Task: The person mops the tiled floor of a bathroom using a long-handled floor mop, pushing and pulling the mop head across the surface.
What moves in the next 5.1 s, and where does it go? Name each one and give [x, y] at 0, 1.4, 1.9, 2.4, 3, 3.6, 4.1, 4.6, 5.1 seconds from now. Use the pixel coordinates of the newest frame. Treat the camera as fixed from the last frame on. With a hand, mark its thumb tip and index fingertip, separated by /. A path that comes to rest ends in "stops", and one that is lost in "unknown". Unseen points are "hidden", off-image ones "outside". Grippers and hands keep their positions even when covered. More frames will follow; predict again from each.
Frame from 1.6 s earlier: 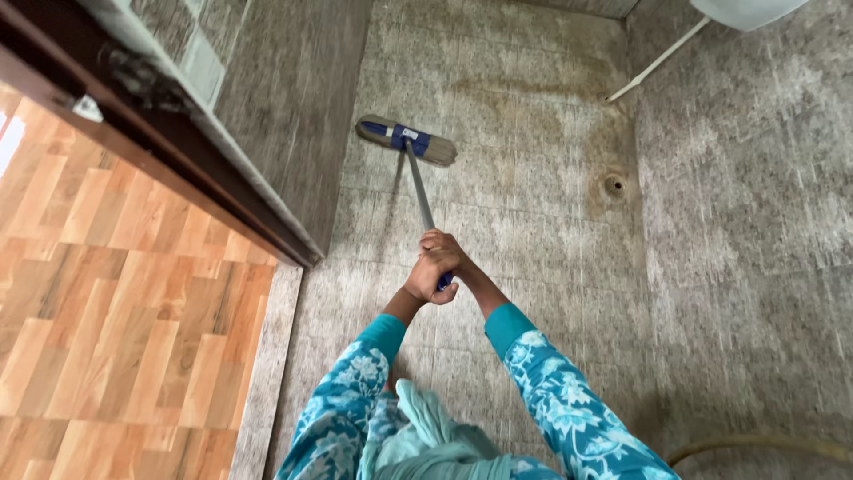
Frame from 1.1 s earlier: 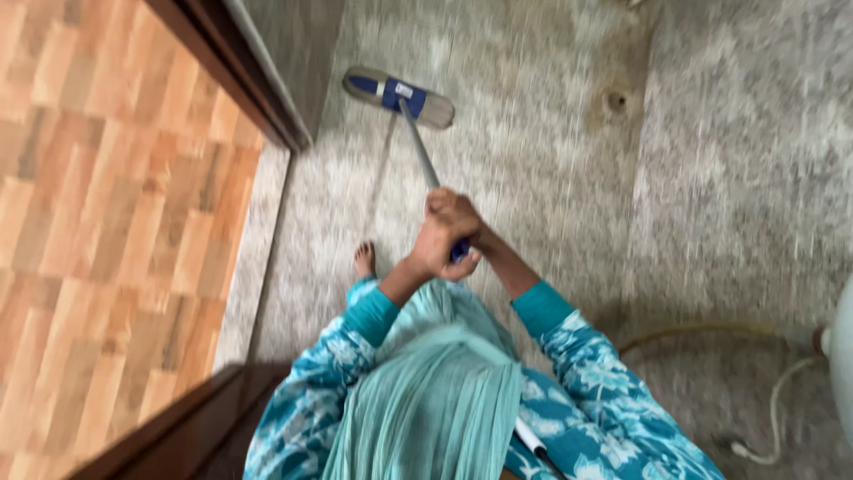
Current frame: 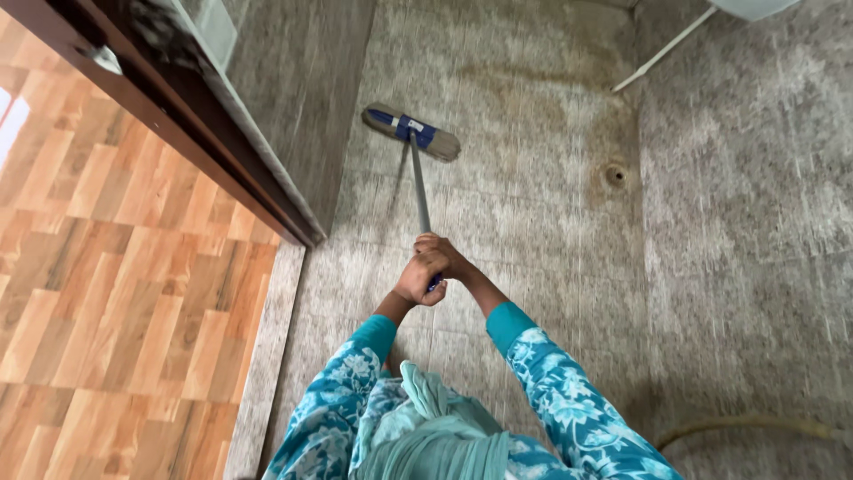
long-handled flat mop with blue and grey head: [416, 163] [424, 189] [434, 131] [423, 227] [435, 197] [445, 147] [450, 248] [449, 218] [473, 105]
left hand: [444, 286]/[443, 272] [468, 310]/[449, 306] [454, 205]/[451, 207] [471, 350]/[451, 350] [450, 305]/[442, 297] [445, 227]/[449, 223] [491, 407]/[491, 388] [495, 362]/[490, 348] [515, 177]/[512, 171]
right hand: [416, 268]/[418, 256] [425, 279]/[422, 273] [415, 209]/[414, 206] [428, 311]/[424, 309] [421, 268]/[418, 265] [419, 223]/[425, 219] [464, 343]/[459, 336] [460, 320]/[461, 315] [477, 178]/[480, 178]

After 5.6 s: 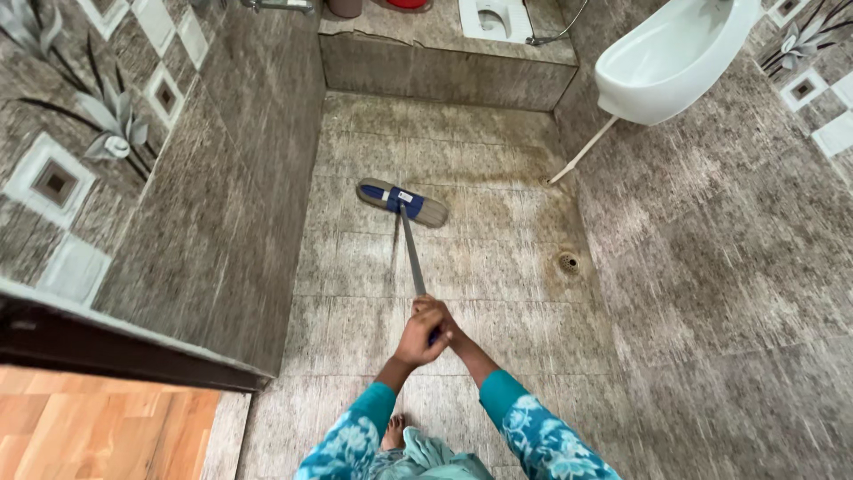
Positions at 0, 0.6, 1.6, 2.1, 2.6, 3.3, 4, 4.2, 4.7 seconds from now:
long-handled flat mop with blue and grey head: [407, 231] [408, 366] [405, 235] [400, 181] [411, 236] [426, 334] [432, 224] [431, 227] [442, 316]
left hand: [449, 332]/[439, 326] outside [463, 357]/[455, 350] [433, 267]/[435, 264] [454, 375]/[447, 373] outside [475, 313]/[472, 308] [475, 327]/[469, 325] [523, 457]/[505, 448]
right hand: [409, 319]/[411, 314] [441, 453]/[427, 442] [426, 324]/[426, 322] [410, 266]/[416, 261] [422, 363]/[429, 354] [441, 449]/[437, 439] [434, 290]/[440, 296] [434, 313]/[438, 312] [477, 391]/[467, 387]

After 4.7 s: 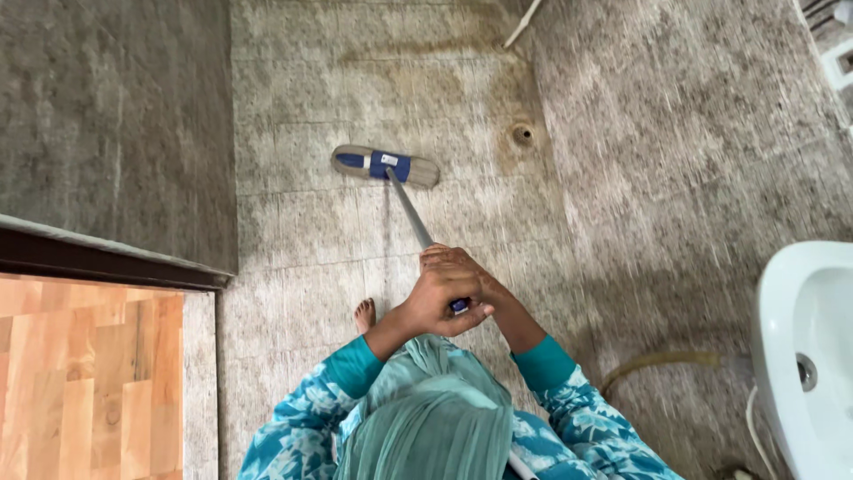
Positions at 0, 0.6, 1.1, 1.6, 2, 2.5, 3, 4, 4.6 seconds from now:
long-handled flat mop with blue and grey head: [401, 195] [399, 190] [402, 133] [407, 205] [405, 232] [405, 124] [407, 123] [419, 197] [422, 108]
left hand: [486, 312]/[468, 307] [441, 305]/[427, 312] [442, 222]/[443, 214] [475, 324]/[480, 300] [455, 375]/[474, 355] [435, 222]/[440, 213] [424, 240]/[429, 233] [458, 362]/[461, 341] [452, 208]/[454, 203]
right hand: [445, 271]/[436, 271] [405, 282]/[406, 293] [404, 216]/[405, 219] [443, 305]/[423, 298] [414, 335]/[419, 338] [404, 218]/[408, 215] [400, 243]/[408, 234] [426, 314]/[427, 315] [425, 200]/[429, 199]

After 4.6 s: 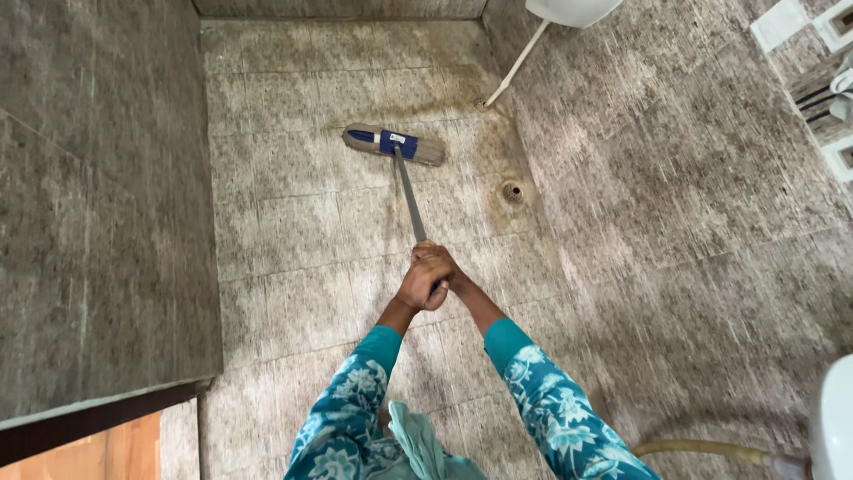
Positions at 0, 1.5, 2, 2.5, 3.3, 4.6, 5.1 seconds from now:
long-handled flat mop with blue and grey head: [404, 176] [406, 209] [406, 211] [431, 310] [429, 316] [411, 317] [416, 260]
left hand: [445, 283]/[447, 277] [455, 358]/[452, 349] [446, 358]/[446, 351] [520, 477]/[512, 465] [504, 467]/[487, 462] outside/[440, 475] [455, 408]/[454, 400]
right hand: [415, 267]/[419, 264] [420, 324]/[420, 318] [414, 315]/[415, 321] [466, 399]/[455, 390] [439, 377]/[445, 374] [405, 397]/[421, 404] [417, 351]/[428, 350]

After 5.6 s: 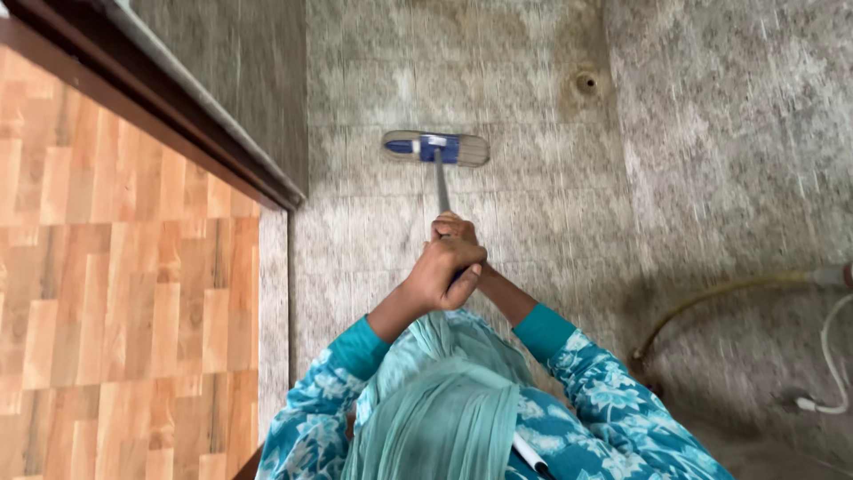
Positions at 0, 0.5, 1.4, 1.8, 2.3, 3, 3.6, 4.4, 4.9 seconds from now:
long-handled flat mop with blue and grey head: [440, 171] [421, 215] [419, 99] [412, 172] [412, 163] [412, 56] [409, 122] [379, 128] [367, 64]
left hand: [474, 277]/[466, 276] [464, 386]/[463, 366] [469, 199]/[462, 192] [469, 286]/[459, 273] [476, 288]/[464, 273] [462, 155]/[458, 144] [470, 233]/[460, 225] [484, 278]/[471, 256] [447, 176]/[442, 153]
right hand: [429, 245]/[442, 244] [421, 314]/[438, 316] [425, 182]/[434, 178] [420, 243]/[432, 244] [424, 239]/[437, 245] [423, 146]/[431, 144] [420, 209]/[429, 206] [416, 230]/[428, 230] [404, 163]/[411, 159]

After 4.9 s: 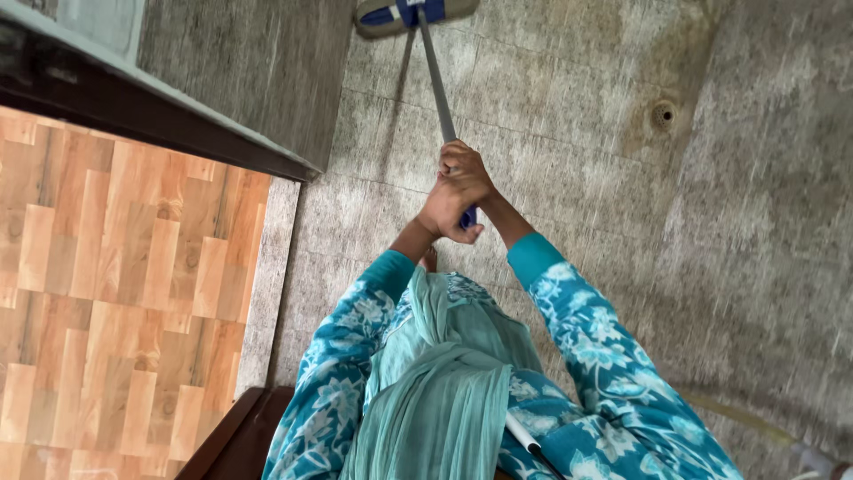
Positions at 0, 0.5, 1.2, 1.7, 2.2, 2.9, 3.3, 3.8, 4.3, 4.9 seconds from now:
long-handled flat mop with blue and grey head: [431, 53] [433, 67] [420, 174] [435, 53] [440, 51] [423, 192] [418, 234] [436, 128] [425, 188] [423, 226]
left hand: [482, 226]/[484, 195] [474, 220]/[476, 195] [476, 376]/[473, 340] [484, 214]/[479, 185] [480, 214]/[477, 194] [456, 363]/[447, 338] [457, 428]/[451, 397] [464, 288]/[464, 269] [460, 363]/[455, 340] [469, 430]/[462, 397]
right hand: [440, 172]/[449, 171] [439, 161]/[443, 166] [427, 281]/[443, 285] [443, 165]/[452, 163] [440, 180]/[447, 173] [416, 263]/[424, 255] [412, 317]/[424, 320] [431, 237]/[438, 228] [418, 290]/[431, 282] [422, 294]/[432, 313]

